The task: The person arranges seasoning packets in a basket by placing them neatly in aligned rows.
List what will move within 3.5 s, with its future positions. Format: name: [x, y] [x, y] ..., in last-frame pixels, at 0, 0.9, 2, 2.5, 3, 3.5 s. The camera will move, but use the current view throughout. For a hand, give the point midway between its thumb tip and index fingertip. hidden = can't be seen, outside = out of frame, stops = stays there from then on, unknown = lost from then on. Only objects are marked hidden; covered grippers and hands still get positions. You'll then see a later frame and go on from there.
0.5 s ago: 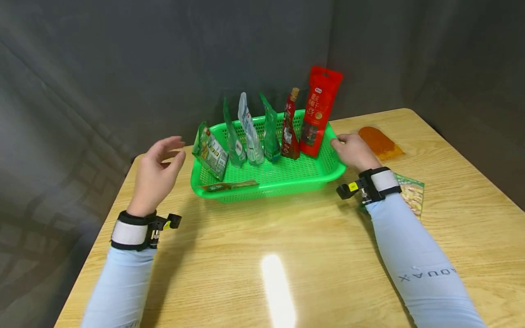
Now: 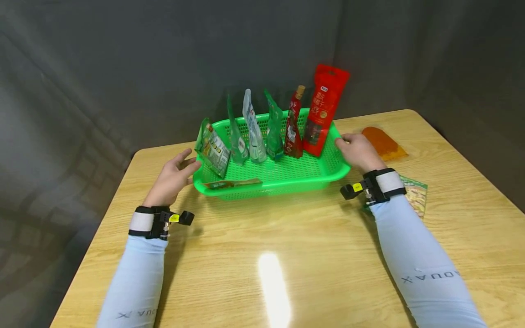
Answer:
green and brown seasoning packet: [413, 197] [413, 197] [392, 201] [389, 198] [409, 158] [390, 107]
left hand: [194, 153] [203, 156] stops
right hand: [342, 134] [346, 133] [395, 180] [398, 182] [416, 136] [404, 86]

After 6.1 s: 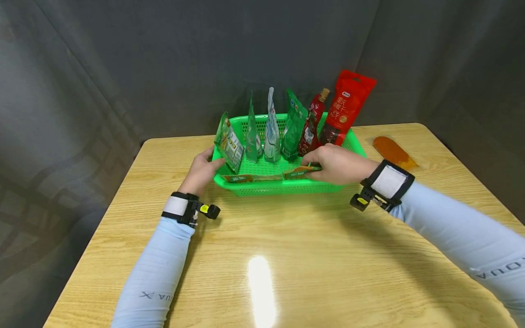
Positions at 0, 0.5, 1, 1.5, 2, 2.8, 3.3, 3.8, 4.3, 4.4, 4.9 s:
clear packet of orange seasoning: [394, 152] [394, 152] [394, 152] [394, 152] [394, 152] [393, 148] [396, 142] [411, 133] [405, 129] [404, 124] [405, 113]
right hand: [309, 177] [305, 183] [327, 153] [388, 126] [408, 157] [403, 160] [410, 153] [435, 133] [433, 113] [434, 107] [436, 93]

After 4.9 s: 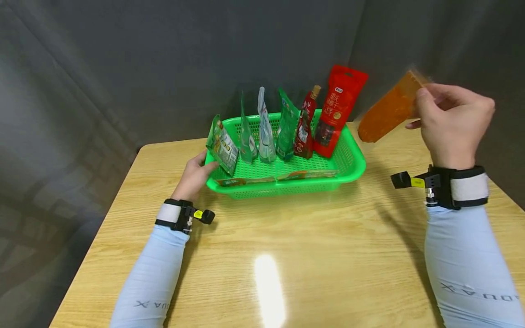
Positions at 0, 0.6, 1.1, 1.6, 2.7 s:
clear packet of orange seasoning: [393, 108] [359, 130] [347, 147] [345, 151] [347, 155]
right hand: [428, 85] [382, 108] [365, 130] [363, 138] [371, 139]

